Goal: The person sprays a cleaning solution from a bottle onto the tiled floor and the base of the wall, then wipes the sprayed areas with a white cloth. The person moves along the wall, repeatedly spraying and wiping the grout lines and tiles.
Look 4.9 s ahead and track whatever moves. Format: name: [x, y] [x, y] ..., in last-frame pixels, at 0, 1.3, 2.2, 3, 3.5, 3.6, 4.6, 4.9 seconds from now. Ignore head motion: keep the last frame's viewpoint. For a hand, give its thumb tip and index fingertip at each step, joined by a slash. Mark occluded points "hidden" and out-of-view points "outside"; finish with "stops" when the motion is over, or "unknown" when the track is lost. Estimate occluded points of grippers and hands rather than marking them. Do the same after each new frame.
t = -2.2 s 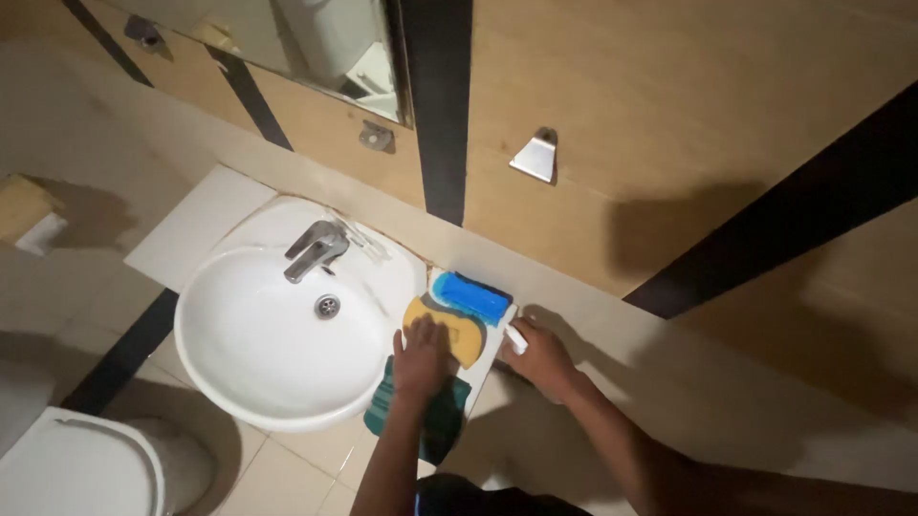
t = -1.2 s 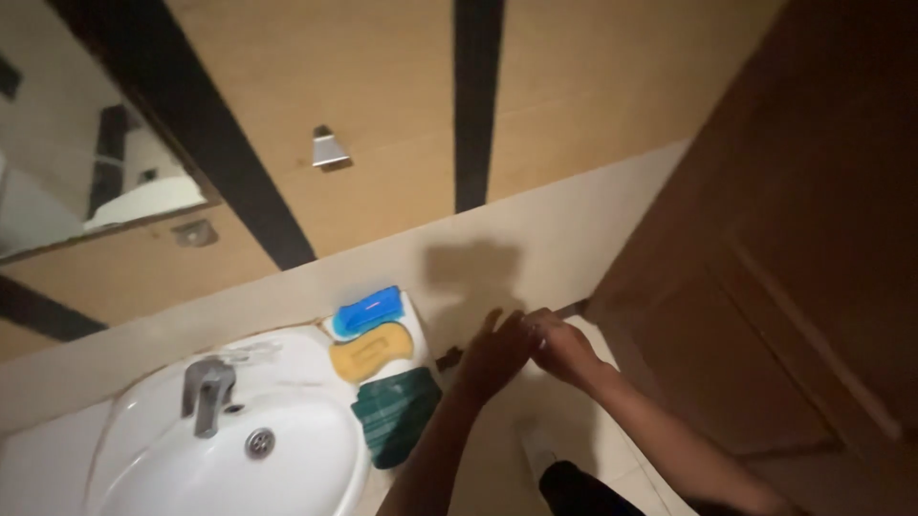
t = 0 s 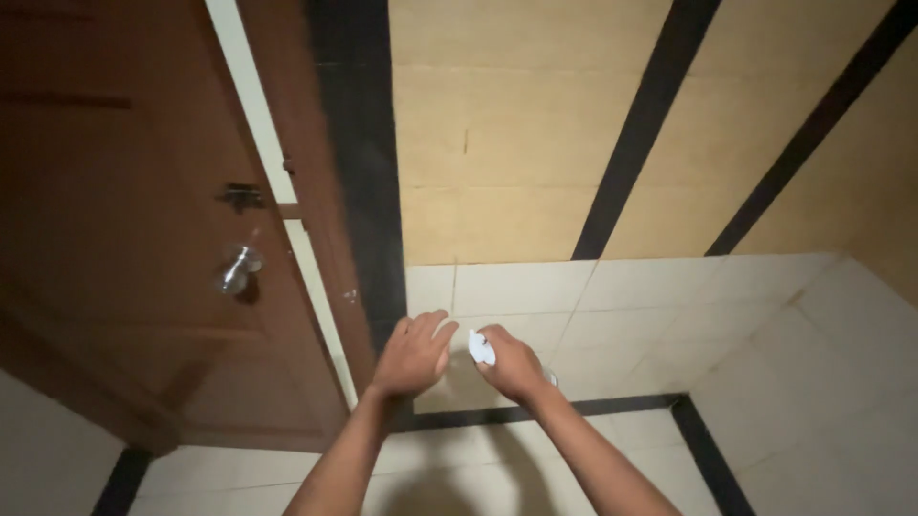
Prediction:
clear spray bottle with white nozzle: [512, 364] [540, 400] [742, 339] [736, 327] [654, 398] [641, 403] [500, 489] [497, 490]
left hand: [444, 350]/[453, 325] [470, 395]/[477, 379] [685, 318]/[710, 297] [691, 312]/[721, 286] [613, 383]/[636, 363] [599, 389]/[621, 367] [474, 490]/[475, 436] [495, 501]/[481, 435]
right hand: [480, 359]/[479, 338] [502, 396]/[509, 370] [697, 314]/[713, 307] [698, 307]/[715, 302] [618, 379]/[631, 372] [608, 386]/[617, 369] [482, 447]/[489, 437] [484, 463]/[493, 436]

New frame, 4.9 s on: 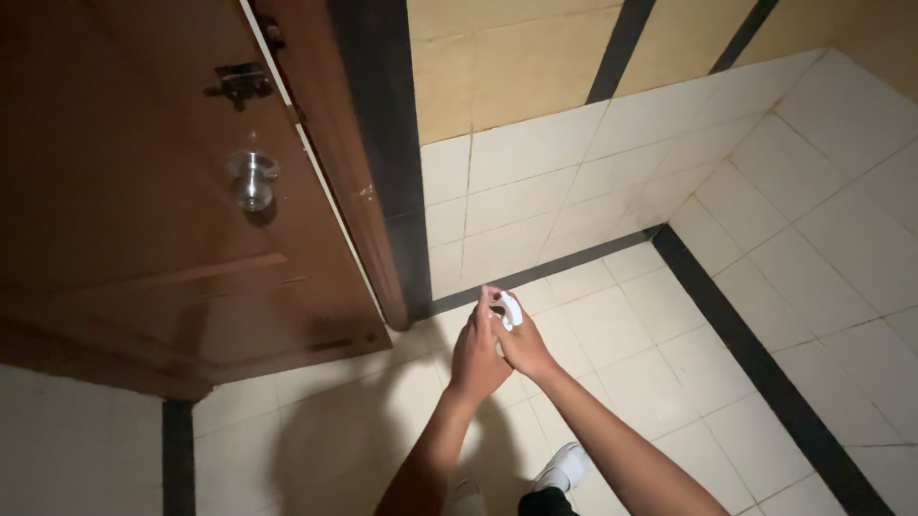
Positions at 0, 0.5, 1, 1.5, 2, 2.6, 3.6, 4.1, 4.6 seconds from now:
clear spray bottle with white nozzle: [508, 333] [464, 329] [423, 325] [444, 329] [485, 321] [519, 313] [481, 313] [445, 332] [497, 266]
left hand: [509, 341]/[486, 288] [493, 319]/[487, 288] [455, 309]/[447, 293] [474, 314]/[469, 295] [520, 313]/[516, 288] [551, 305]/[551, 293] [514, 304]/[504, 285] [476, 316]/[466, 295] [539, 256]/[533, 241]
right hand: [489, 316]/[489, 293] [504, 357]/[517, 304] [523, 352]/[528, 311] [536, 344]/[536, 308] [565, 340]/[566, 305] [591, 328]/[595, 297] [546, 299]/[545, 268] [519, 326]/[515, 296] [561, 272]/[565, 236]

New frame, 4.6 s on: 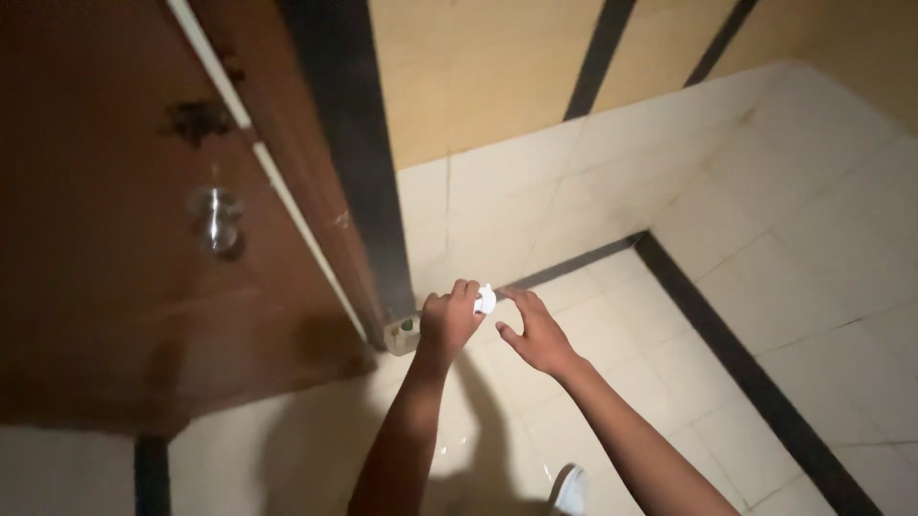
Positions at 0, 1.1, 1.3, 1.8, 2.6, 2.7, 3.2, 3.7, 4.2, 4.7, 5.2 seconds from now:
clear spray bottle with white nozzle: [438, 318] [621, 67] [638, 104] [589, 194] [610, 259] [608, 273] [536, 301] [434, 321] [452, 326] [485, 308] [514, 274]
left hand: [481, 306]/[473, 291] [697, 47]/[698, 21] [709, 86]/[702, 78] [639, 179]/[631, 168] [649, 239]/[638, 215] [646, 250]/[631, 228] [551, 257]/[533, 257] [435, 284]/[423, 280] [459, 286]/[452, 276] [495, 284]/[478, 272] [484, 262]/[457, 232]
right hand: [498, 326]/[503, 288] [705, 135]/[727, 79] [730, 147]/[753, 95] [693, 196]/[705, 156] [627, 288]/[637, 240] [611, 300]/[620, 252] [518, 320]/[518, 289] [423, 327]/[429, 301] [433, 329]/[444, 317] [474, 314]/[509, 262] [485, 263]/[487, 227]

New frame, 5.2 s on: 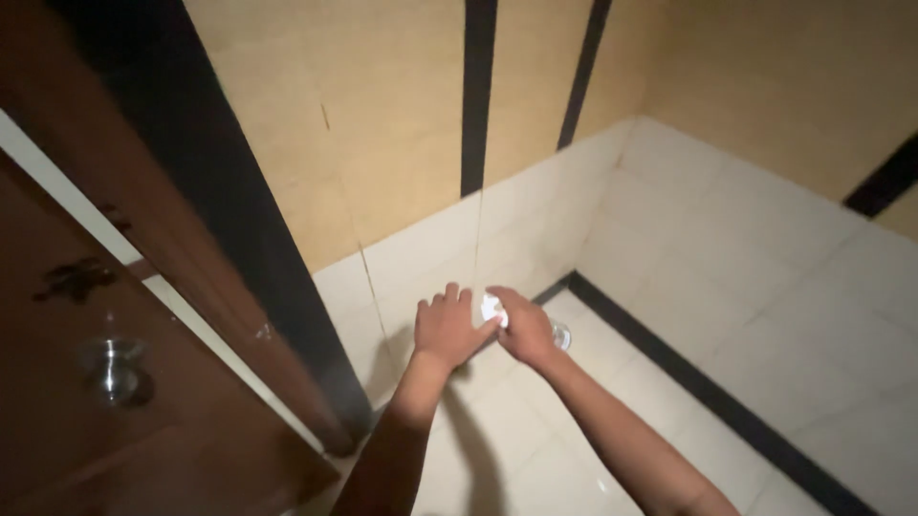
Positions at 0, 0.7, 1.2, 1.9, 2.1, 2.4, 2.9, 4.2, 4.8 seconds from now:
clear spray bottle with white nozzle: [526, 324] [569, 324] [573, 354] [555, 357] [541, 367] [527, 358] [532, 344] [550, 341] [548, 355]
left hand: [502, 319]/[467, 297] [488, 329]/[467, 328] [505, 364]/[490, 352] [496, 369]/[485, 352] [489, 373]/[480, 359] [481, 360]/[475, 344] [477, 356]/[472, 342] [494, 338]/[495, 324] [485, 349]/[481, 330]
right hand: [498, 319]/[492, 286] [541, 326]/[528, 298] [553, 360]/[537, 339] [536, 355]/[528, 340] [523, 364]/[515, 343] [510, 355]/[506, 335] [517, 339]/[516, 323] [531, 331]/[528, 316] [529, 353]/[522, 343]

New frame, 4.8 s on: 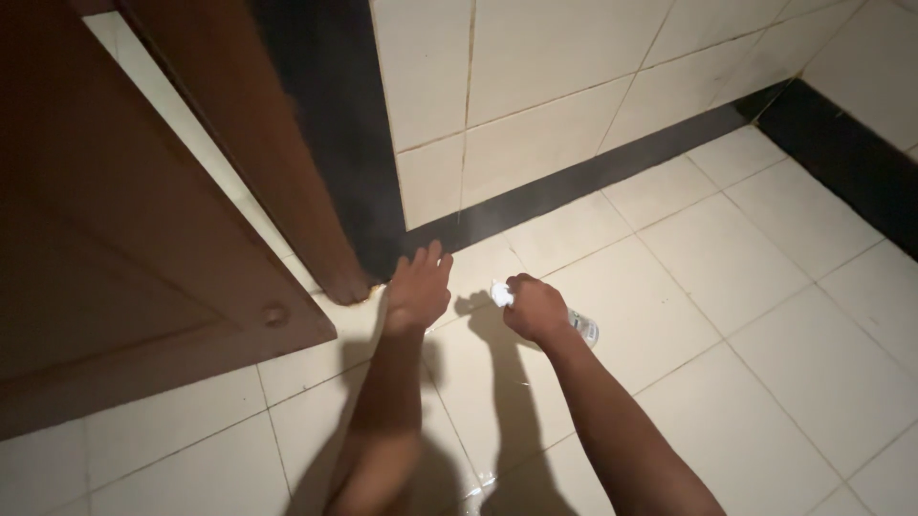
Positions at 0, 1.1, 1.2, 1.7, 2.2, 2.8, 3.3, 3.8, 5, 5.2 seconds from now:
clear spray bottle with white nozzle: [545, 312] [518, 309] [519, 309] [541, 318] [566, 336] [586, 359] [595, 374] [576, 359] [604, 330] [601, 312]
left hand: [442, 291]/[442, 261] [439, 289]/[437, 264] [442, 282]/[442, 258] [443, 289]/[443, 260] [486, 287]/[490, 257] [515, 312]/[522, 287] [488, 296]/[500, 272] [519, 285]/[530, 261] [579, 282]/[614, 266] [573, 271]/[595, 252]
right hand: [515, 306]/[509, 288] [487, 301]/[486, 281] [485, 304]/[482, 279] [510, 306]/[507, 281] [540, 315]/[543, 287] [564, 335]/[574, 309] [565, 350]/[570, 324] [552, 330]/[561, 306] [587, 292]/[597, 281] [577, 279]/[586, 271]

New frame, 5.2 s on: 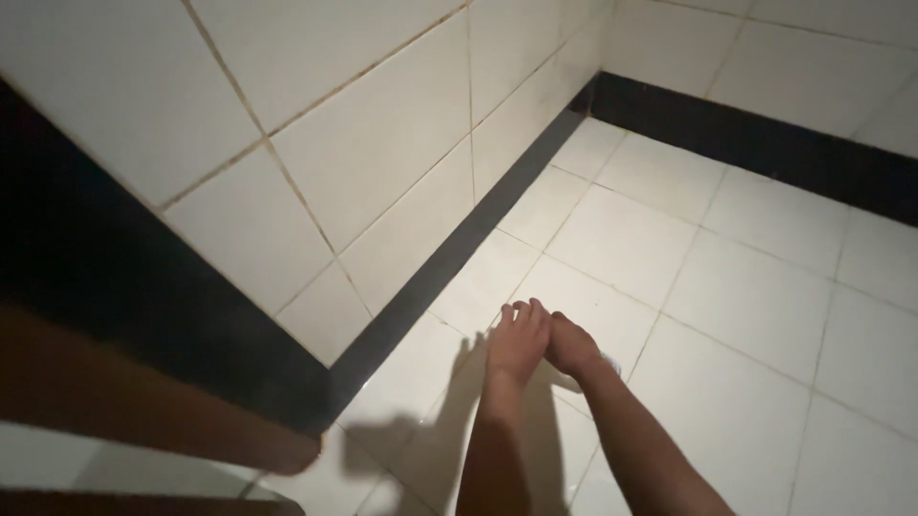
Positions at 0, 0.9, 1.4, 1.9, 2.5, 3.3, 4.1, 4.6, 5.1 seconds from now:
clear spray bottle with white nozzle: [575, 354] [570, 335] [580, 339] [600, 341] [590, 343] [577, 343] [577, 347] [552, 338] [563, 331]
left hand: [530, 336]/[538, 308] [511, 319]/[515, 299] [484, 341]/[483, 318] [481, 350]/[480, 337] [486, 340]/[484, 324] [474, 356]/[468, 342] [451, 359]/[443, 345] [448, 355]/[445, 340] [454, 358]/[451, 344]
right hand: [537, 339]/[538, 324] [549, 352]/[523, 294] [553, 351]/[526, 308] [565, 334]/[552, 312] [559, 335]/[545, 310] [539, 338]/[527, 327] [541, 336]/[534, 325] [515, 329]/[509, 309] [527, 314]/[524, 298]

